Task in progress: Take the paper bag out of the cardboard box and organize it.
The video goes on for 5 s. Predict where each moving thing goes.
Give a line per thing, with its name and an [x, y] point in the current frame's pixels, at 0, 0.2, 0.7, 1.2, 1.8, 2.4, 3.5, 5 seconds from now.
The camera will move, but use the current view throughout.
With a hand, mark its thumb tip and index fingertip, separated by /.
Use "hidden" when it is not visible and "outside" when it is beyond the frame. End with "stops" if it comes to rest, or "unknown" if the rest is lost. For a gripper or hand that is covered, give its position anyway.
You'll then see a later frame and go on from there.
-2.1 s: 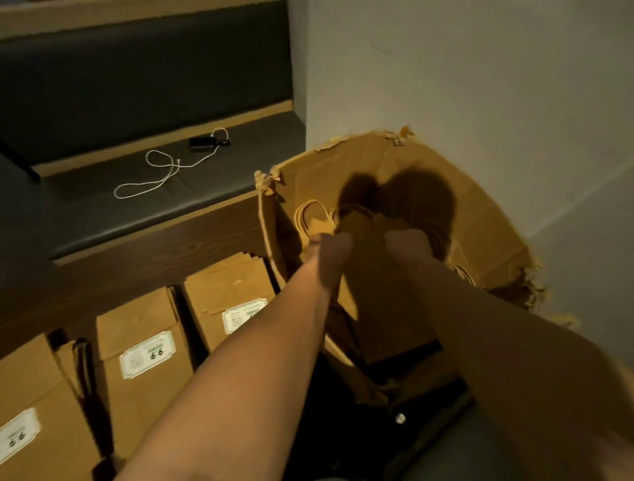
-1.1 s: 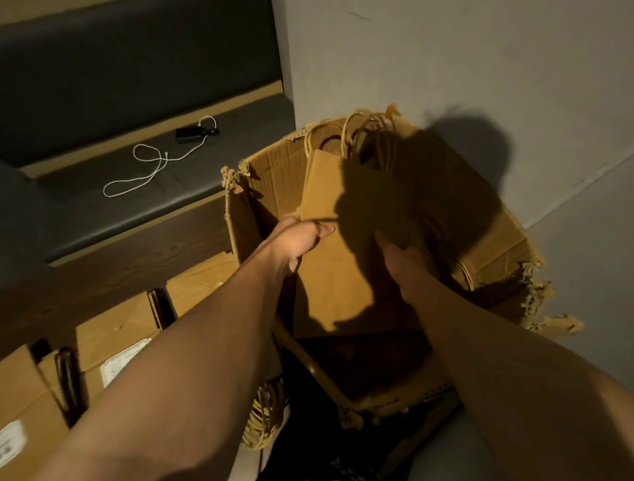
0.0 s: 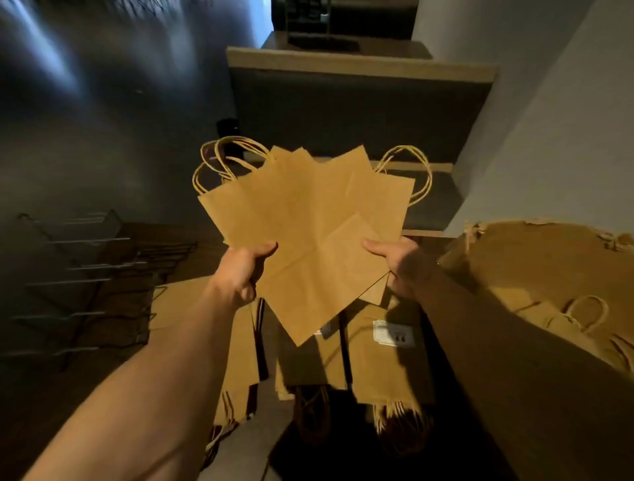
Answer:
wide brown paper bags: [362, 213] [312, 235] [235, 264] [220, 259] [221, 225] [225, 250] [161, 306] [146, 363]
wide brown paper bags: [287, 238] [249, 255] [168, 285] [169, 302] [142, 282] [129, 266] [77, 272] [80, 242]
left hand: [283, 237]/[279, 240] [238, 253]/[239, 250] [186, 294]/[186, 284] [159, 291]/[168, 288] [155, 283]/[170, 282] [151, 303]/[160, 299] [136, 302]/[138, 297] [87, 276]/[101, 283]
right hand: [362, 245]/[361, 240] [325, 260]/[331, 248] [295, 279]/[296, 259] [282, 282]/[274, 269] [271, 250]/[283, 242] [277, 272]/[276, 263] [254, 245]/[260, 240] [222, 349]/[229, 353]

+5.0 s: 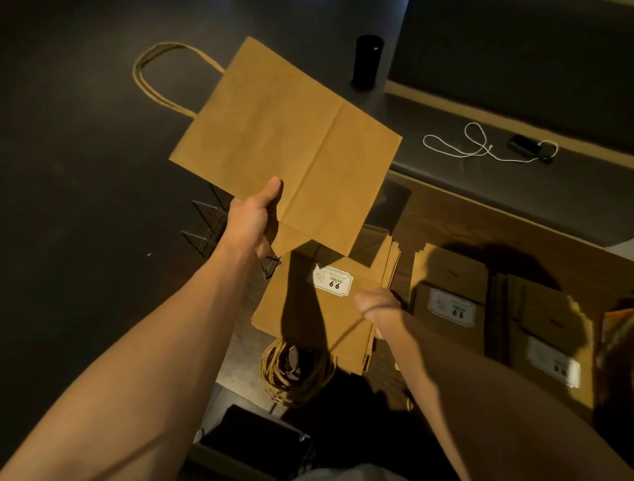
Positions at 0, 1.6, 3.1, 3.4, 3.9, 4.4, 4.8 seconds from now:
wide brown paper bags: [325, 298] [421, 399] [421, 399] [421, 399] [421, 399] [421, 399] hidden
wide brown paper bags: [287, 147] [379, 203] [385, 212] [400, 188] [382, 194] [374, 225] [356, 271]
left hand: [284, 185]/[291, 196] [340, 234]/[350, 229] [371, 243]/[381, 231] [366, 198]/[364, 201] [382, 213]/[395, 171] [361, 200]/[336, 205] [322, 264]/[302, 243]
right hand: [361, 298]/[363, 303] [479, 247]/[471, 230] [446, 231]/[459, 221] [433, 228]/[438, 221] [445, 193]/[486, 141] [447, 219]/[442, 211] [418, 277]/[407, 291]

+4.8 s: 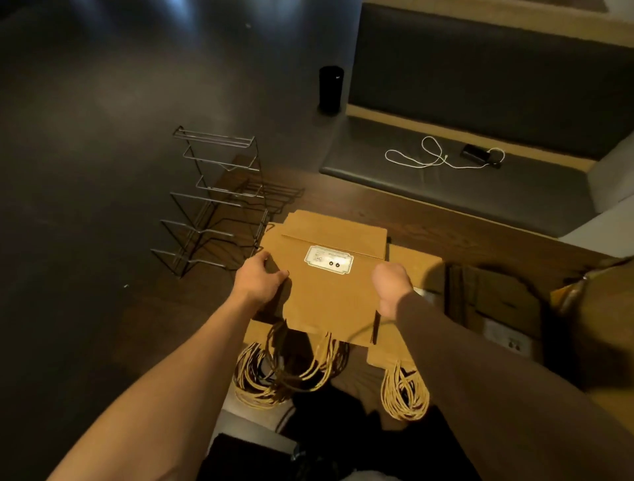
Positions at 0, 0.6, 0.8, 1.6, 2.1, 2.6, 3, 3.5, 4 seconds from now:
wide brown paper bags: [329, 280] [310, 292] [313, 292] [308, 291] [278, 270] stops
left hand: [287, 270]/[268, 253] [257, 281]/[239, 287] [266, 291]/[250, 303] [286, 273]/[274, 272] [552, 227]/[568, 237] outside outside/[590, 356] outside outside
right hand: [374, 272]/[365, 286] [340, 298]/[341, 295] [336, 298]/[334, 299] [348, 282]/[349, 279] [561, 229]/[548, 219] outside outside outside outside

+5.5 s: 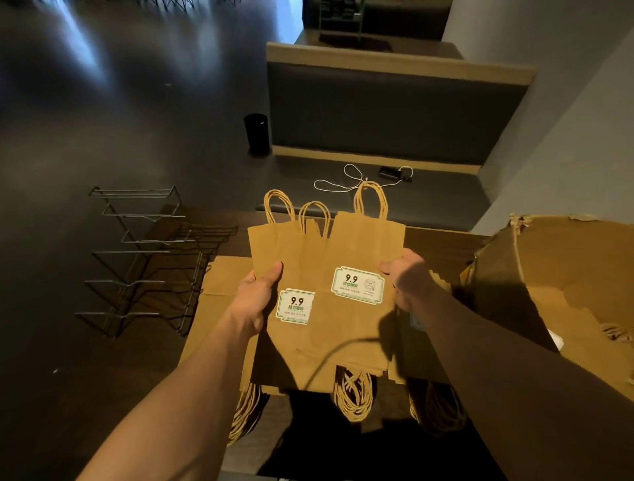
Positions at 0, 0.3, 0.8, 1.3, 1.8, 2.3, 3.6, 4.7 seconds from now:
narrow brown paper bags: [357, 293] [341, 297] [368, 297] [430, 303] [438, 238] [401, 232] [430, 321] [432, 305]
narrow brown paper bags: [292, 303] [283, 264] [299, 286] [318, 306] [319, 279] [360, 293] [348, 317] [358, 293]
left hand: [283, 266]/[280, 269] [301, 252]/[297, 258] [286, 255]/[295, 269] [299, 271]/[302, 271] [304, 258]/[324, 249] [356, 238]/[349, 236] [348, 296]/[344, 283] [337, 241]/[352, 252]
right hand: [379, 266]/[379, 255] [358, 269]/[356, 256] [393, 274]/[393, 265] [451, 266]/[447, 266] [464, 242]/[470, 242] [410, 245]/[416, 252] [434, 292]/[444, 305] [379, 279]/[386, 264]

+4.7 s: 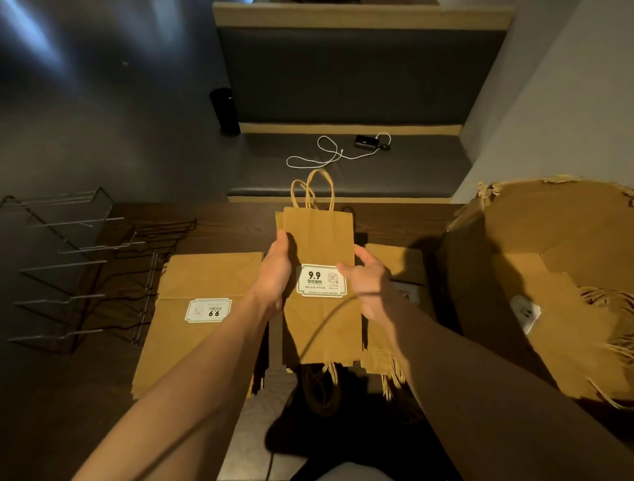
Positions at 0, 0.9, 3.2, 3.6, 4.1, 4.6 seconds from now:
narrow brown paper bags: [320, 286] [313, 279] [346, 286] stops
bunch of wide brown paper bags: [550, 322] [550, 322] [550, 322] [546, 322] [564, 318] [625, 219]
left hand: [288, 233]/[307, 244] [309, 246]/[309, 257] [527, 267]/[492, 264] [484, 302]/[450, 290] [514, 291]/[496, 285] [569, 220]/[564, 202]
right hand: [339, 270]/[348, 251] [353, 233]/[344, 229] [592, 322]/[591, 331] [566, 334]/[614, 372] [577, 342]/[614, 368] [613, 289]/[594, 335]

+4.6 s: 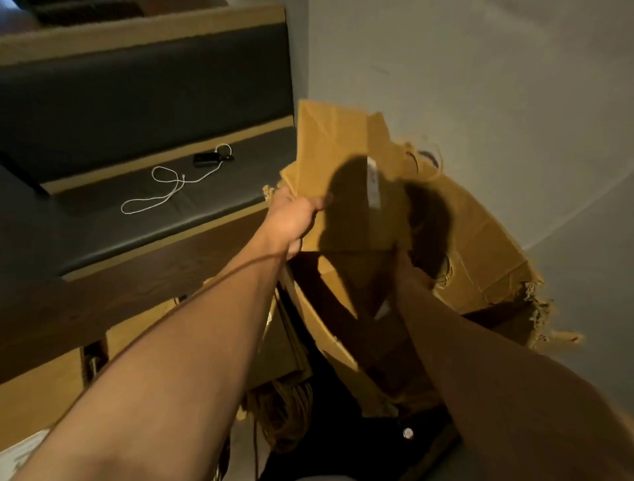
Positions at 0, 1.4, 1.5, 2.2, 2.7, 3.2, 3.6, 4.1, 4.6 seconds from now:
bunch of wide brown paper bags: [355, 188] outside outside outside outside outside outside outside outside
left hand: [331, 199]/[323, 182] outside outside outside outside outside outside outside outside
right hand: [397, 237]/[409, 274] [131, 331]/[127, 318] [121, 339]/[115, 323] [84, 352]/[85, 326] [34, 346]/[79, 311] outside outside [21, 416]/[15, 398] [52, 456]/[83, 412]

